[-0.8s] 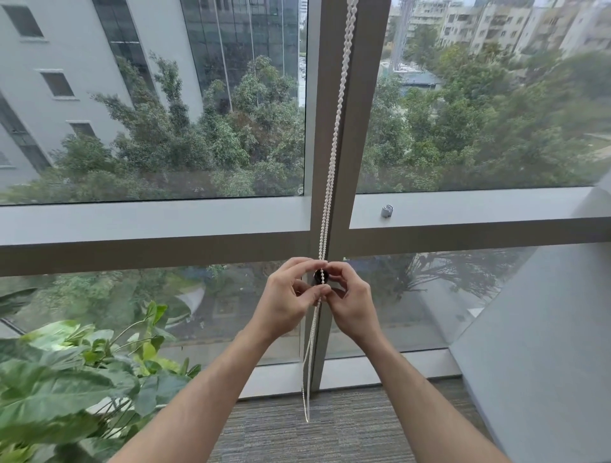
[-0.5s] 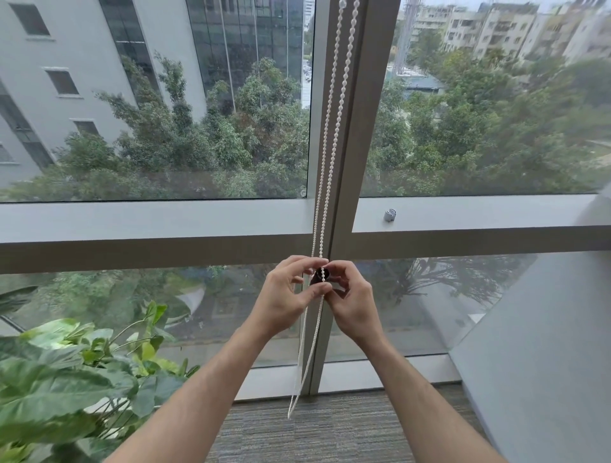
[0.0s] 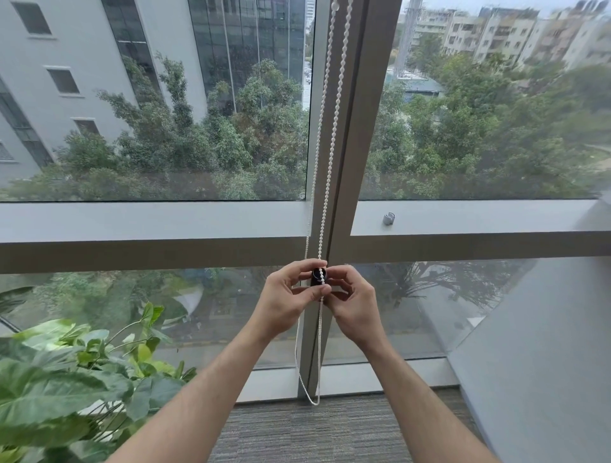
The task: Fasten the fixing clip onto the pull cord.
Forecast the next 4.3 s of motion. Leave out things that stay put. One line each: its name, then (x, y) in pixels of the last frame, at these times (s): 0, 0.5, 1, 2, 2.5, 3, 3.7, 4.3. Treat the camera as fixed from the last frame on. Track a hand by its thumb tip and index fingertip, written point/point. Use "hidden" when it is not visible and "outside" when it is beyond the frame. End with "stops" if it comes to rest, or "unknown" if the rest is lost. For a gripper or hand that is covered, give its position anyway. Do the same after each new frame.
white beaded pull cord: (323, 229) (318, 226) (325, 225) (328, 226) (323, 225) (316, 226) (315, 219) (321, 220)
small silver clip cap: (389, 219) (389, 219) (391, 218) (366, 242) (347, 256) (332, 262) (316, 265) (315, 267)
right hand: (317, 290)/(321, 272) (366, 252)/(370, 245) (386, 220)/(394, 220) (353, 246)/(367, 242) (335, 265)/(337, 245) (340, 262)/(324, 248) (327, 259)/(312, 254) (317, 266)/(314, 257)

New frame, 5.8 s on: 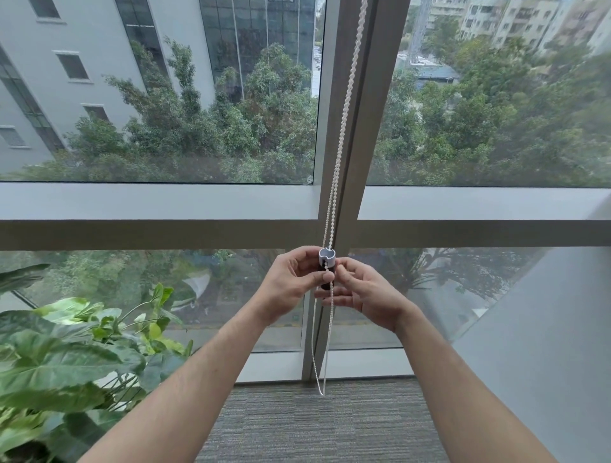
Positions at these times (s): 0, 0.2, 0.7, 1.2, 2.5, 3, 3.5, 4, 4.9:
white beaded pull cord: (333, 210) (340, 213) (313, 229) (307, 259) (319, 333) (323, 341) (322, 347) (329, 337) (346, 237)
black cylindrical clip body: (327, 274) (326, 277) (322, 292) (317, 342) (322, 401) (319, 404) (316, 408) (309, 395) (325, 412)
small silver clip cap: (327, 257) (325, 261) (308, 286) (297, 335) (310, 394) (309, 399) (314, 404) (310, 390) (325, 406)
left hand: (331, 278)/(333, 258) (328, 279)/(331, 261) (314, 269)/(316, 270) (304, 305)/(305, 301) (325, 344)/(324, 339) (327, 352)/(327, 347) (326, 356)/(325, 351) (332, 351)/(332, 344) (350, 260)/(350, 251)
right hand: (335, 268)/(320, 267) (331, 277)/(317, 266) (317, 296)/(312, 286) (310, 350)/(308, 339) (314, 406)/(315, 395) (313, 409)/(315, 399) (310, 413)/(311, 408) (309, 381)/(312, 383) (337, 294)/(333, 264)

